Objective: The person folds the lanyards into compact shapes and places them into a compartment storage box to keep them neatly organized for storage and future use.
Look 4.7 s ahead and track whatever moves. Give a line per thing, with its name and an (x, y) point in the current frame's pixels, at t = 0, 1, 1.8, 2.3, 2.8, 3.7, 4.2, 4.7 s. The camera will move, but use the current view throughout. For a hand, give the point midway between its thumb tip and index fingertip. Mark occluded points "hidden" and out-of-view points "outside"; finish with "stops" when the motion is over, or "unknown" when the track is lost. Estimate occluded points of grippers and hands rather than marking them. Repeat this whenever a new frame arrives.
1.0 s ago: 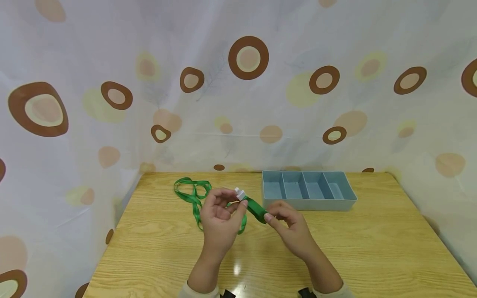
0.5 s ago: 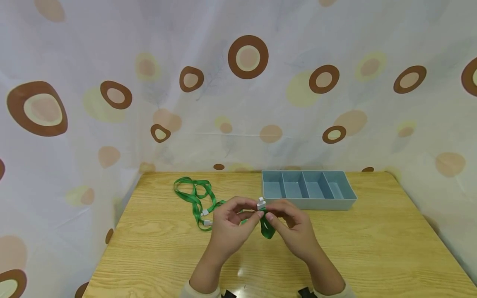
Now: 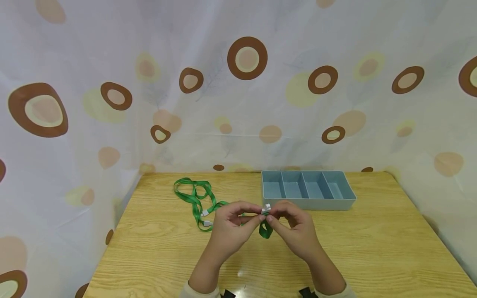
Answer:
green lanyard with white clip: (265, 223) (272, 214) (267, 214) (267, 222) (264, 223) (250, 209) (250, 206) (249, 205)
left hand: (268, 213) (273, 212) (270, 210) (271, 212) (269, 210) (248, 198) (240, 193) (239, 195)
right hand: (272, 214) (275, 208) (272, 211) (275, 212) (272, 216) (257, 225) (264, 217) (265, 217)

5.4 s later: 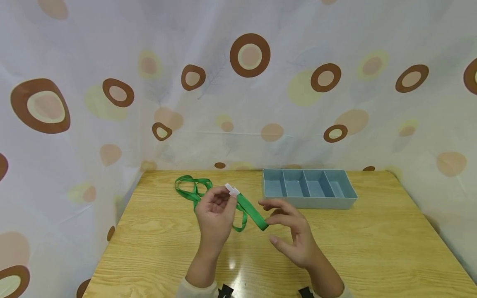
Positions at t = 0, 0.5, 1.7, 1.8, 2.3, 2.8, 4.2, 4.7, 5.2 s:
green lanyard with white clip: (249, 209) (256, 218) (264, 210) (264, 210) (263, 211) (261, 213) (263, 212) (266, 213) (263, 210)
left hand: (239, 191) (251, 198) (264, 204) (265, 206) stops
right hand: (268, 225) (274, 237) (271, 214) (271, 215) (270, 215) (271, 211) (272, 214) stops

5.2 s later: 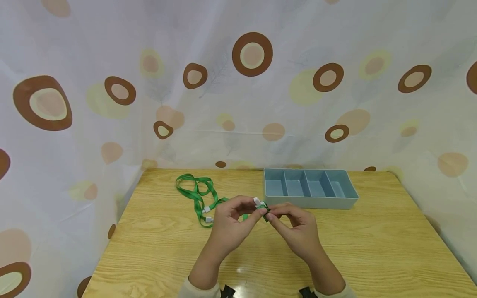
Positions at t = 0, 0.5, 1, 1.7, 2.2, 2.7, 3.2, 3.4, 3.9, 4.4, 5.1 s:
green lanyard with white clip: (264, 209) (265, 209) (264, 210) (264, 210) (264, 211) (267, 211) (284, 204) stops
left hand: (268, 208) (267, 207) (266, 206) (267, 208) (270, 211) (273, 212) (270, 198) (276, 195) (278, 196) (280, 198) (275, 199)
right hand: (273, 214) (275, 212) (273, 214) (272, 211) (273, 214) (274, 215) (290, 206) stops

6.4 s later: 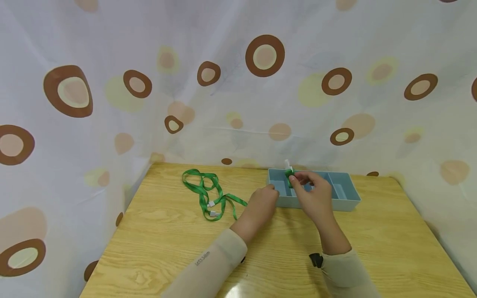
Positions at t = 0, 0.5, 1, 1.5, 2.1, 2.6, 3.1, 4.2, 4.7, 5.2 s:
green lanyard with white clip: (289, 173) (285, 172) (282, 174) (282, 177) (281, 187) stops
left hand: (278, 196) (279, 196) (279, 197) (278, 197) (279, 196) (278, 196) (279, 196) (249, 191) (227, 197) (223, 206)
right hand: (295, 176) (290, 175) (289, 176) (288, 178) (288, 180) (289, 181) (286, 184) (288, 187) (295, 187) (296, 188)

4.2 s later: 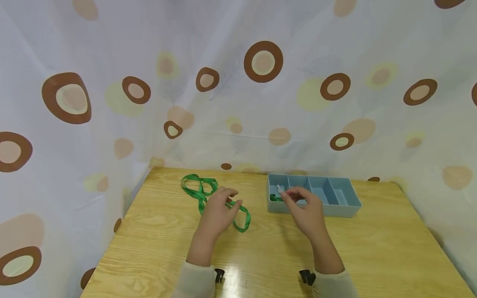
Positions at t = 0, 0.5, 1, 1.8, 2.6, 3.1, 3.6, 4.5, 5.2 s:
green lanyard with white clip: (198, 195) (198, 195) (197, 193) (196, 197) (204, 199) (215, 200) (239, 205) stops
left hand: (248, 196) (226, 202) (222, 212) (226, 212) (249, 195) (260, 191) stops
right hand: (287, 192) (294, 192) (295, 193) (294, 195) (276, 201) (262, 201) stops

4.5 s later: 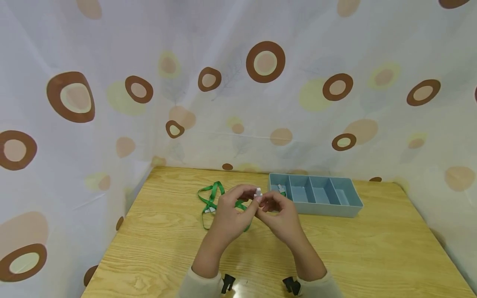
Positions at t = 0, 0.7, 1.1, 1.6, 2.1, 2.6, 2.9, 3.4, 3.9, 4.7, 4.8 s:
green lanyard with white clip: (240, 205) (241, 207) (252, 217) (255, 218) (260, 225) (276, 233) (286, 237) (290, 231) (282, 224) (280, 220) (280, 220)
left hand: (265, 193) (264, 192) (263, 194) (263, 195) (260, 193) (254, 188) (249, 187) (242, 184) (230, 180) (219, 179) (218, 179)
right hand: (260, 202) (261, 203) (261, 206) (263, 208) (273, 213) (279, 226) (283, 223) (295, 232) (306, 240) (325, 242) (327, 243)

